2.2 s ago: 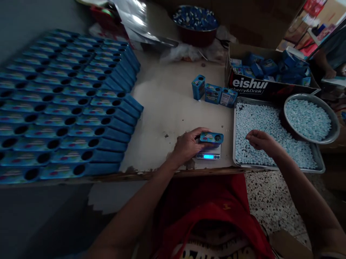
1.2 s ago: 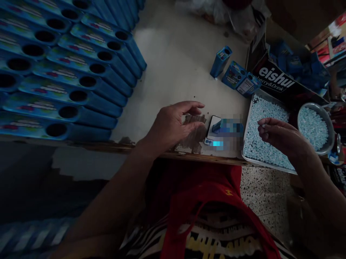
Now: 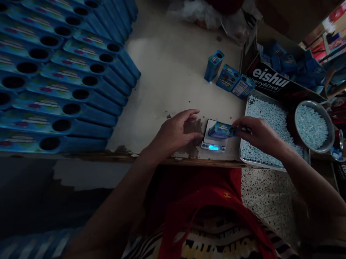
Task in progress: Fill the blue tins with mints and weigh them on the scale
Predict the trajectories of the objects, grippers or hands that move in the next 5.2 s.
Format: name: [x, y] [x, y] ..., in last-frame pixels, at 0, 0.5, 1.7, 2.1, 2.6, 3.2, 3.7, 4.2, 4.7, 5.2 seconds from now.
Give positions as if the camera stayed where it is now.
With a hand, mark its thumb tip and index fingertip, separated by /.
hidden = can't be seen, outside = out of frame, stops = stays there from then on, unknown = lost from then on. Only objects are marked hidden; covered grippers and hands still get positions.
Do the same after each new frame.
blue mint tin: [222, 131] [222, 131] [222, 131] [210, 87] [128, 43] [118, 44] stops
blue mint tin: [214, 66] [214, 66] [214, 66] [214, 66] [209, 69] [218, 132] [221, 131] [221, 131] [239, 130] [257, 128]
left hand: [203, 134]/[199, 112] [200, 133]/[197, 115] [213, 136]/[214, 115] [205, 91]/[212, 82] [126, 43]/[141, 39] [212, 89]/[209, 84] [238, 101]/[234, 100] [257, 122]/[250, 118] [253, 136]/[268, 120] [256, 134]/[260, 123]
right hand: [237, 134]/[231, 131] [234, 131]/[232, 130] [248, 123]/[234, 123] [246, 92]/[241, 94] [214, 64]/[215, 65] [223, 136]/[224, 134] [261, 138]/[258, 140] [252, 142]/[251, 141] [285, 129]/[284, 127] [311, 119]/[288, 124]

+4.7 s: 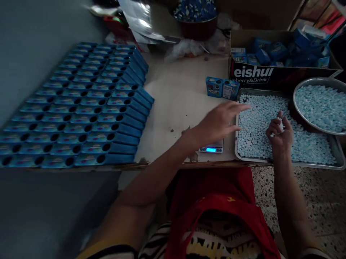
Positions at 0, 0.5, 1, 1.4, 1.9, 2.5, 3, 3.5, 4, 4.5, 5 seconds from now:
blue mint tin: [225, 128] [242, 122] [256, 120] [233, 120] [209, 132] [208, 132] [208, 132] [208, 132] [208, 132] [208, 132] [212, 130]
left hand: [236, 131]/[245, 111] [245, 128]/[246, 117] [258, 128]/[260, 117] [241, 127]/[237, 115] [212, 142]/[210, 119] [155, 139]/[150, 127] [172, 140]/[171, 127] [185, 142]/[186, 128] [185, 138]/[184, 124] [200, 137]/[199, 117] [205, 131]/[215, 123]
right hand: [282, 116]/[282, 114] [296, 95]/[277, 109] [304, 88]/[284, 106] [289, 109]/[283, 117] [253, 135]/[252, 134] [212, 124]/[217, 123] [212, 125]/[218, 122] [220, 129]/[212, 132] [251, 125]/[256, 123] [236, 125]/[235, 123] [237, 115]/[232, 115]

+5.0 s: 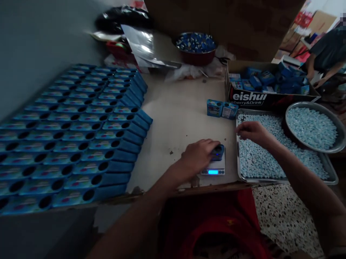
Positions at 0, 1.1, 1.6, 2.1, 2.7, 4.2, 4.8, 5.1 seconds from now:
blue mint tin: [217, 153] hidden [134, 105] stops
blue mint tin: [215, 108] [214, 151] [216, 152] [216, 152] [216, 152] [217, 155] stops
blue mint tin: [230, 111] [230, 111] [230, 111] [230, 111] [230, 111] [230, 111] [225, 111] [223, 116]
left hand: [209, 153]/[218, 144] [153, 111]/[142, 95] [166, 145]/[164, 132] [199, 155]/[198, 136] [211, 161]/[209, 140] [218, 163]/[211, 145] [176, 166]/[174, 161] [183, 163]/[182, 158]
right hand: [240, 137]/[235, 136] [220, 154]/[223, 155] [258, 166]/[254, 155] [270, 130]/[266, 139] [263, 136]/[264, 144] [249, 133]/[248, 130] [219, 106]/[223, 107] [224, 116]/[229, 115]

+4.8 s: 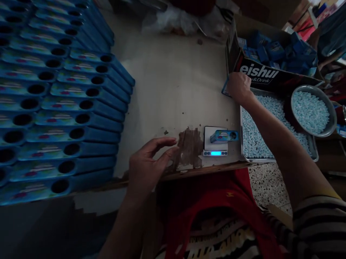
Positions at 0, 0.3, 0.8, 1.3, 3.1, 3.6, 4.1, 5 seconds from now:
blue mint tin: [224, 136] [224, 136] [224, 136] [191, 152] hidden [118, 46] [102, 45] [102, 45]
blue mint tin: [227, 87] [225, 94] [234, 99] [223, 137] [223, 136] [223, 136] [223, 136] [266, 130]
left hand: [177, 147]/[173, 142] [186, 143]/[184, 138] [219, 145]/[214, 123] [198, 157]/[188, 143] unknown
right hand: [221, 79]/[225, 82] [227, 93]/[232, 92] [238, 102]/[239, 98] [227, 142]/[228, 143] [252, 136]/[252, 136] [254, 145]/[257, 127] [248, 147]/[248, 134] [305, 111]/[292, 115]

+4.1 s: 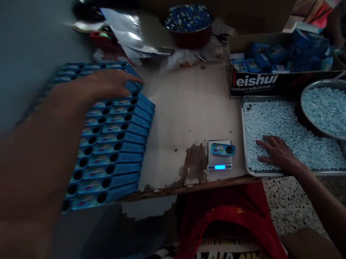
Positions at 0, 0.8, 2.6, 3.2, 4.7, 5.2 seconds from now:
blue mint tin: [223, 150] [270, 140] [221, 148] stops
left hand: [143, 78]/[138, 79] [263, 147]/[261, 134] [223, 157]/[214, 142] [176, 160]/[169, 157] [201, 161]/[194, 153] [275, 156]/[281, 154]
right hand: [260, 158]/[258, 143] [318, 113]/[303, 119] [310, 139]/[308, 137] [274, 139]/[276, 138] [266, 140]/[264, 139] [278, 156]/[274, 158]

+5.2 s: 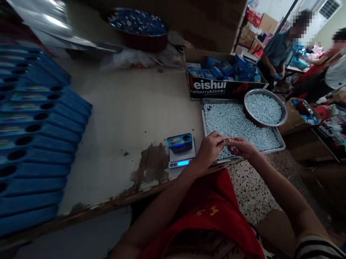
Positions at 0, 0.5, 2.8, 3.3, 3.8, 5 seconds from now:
right hand: [228, 141]/[228, 144] [226, 146]/[230, 151] [226, 132]/[225, 130] [230, 132]/[229, 127] [228, 131]/[228, 125] [196, 140]/[193, 140]

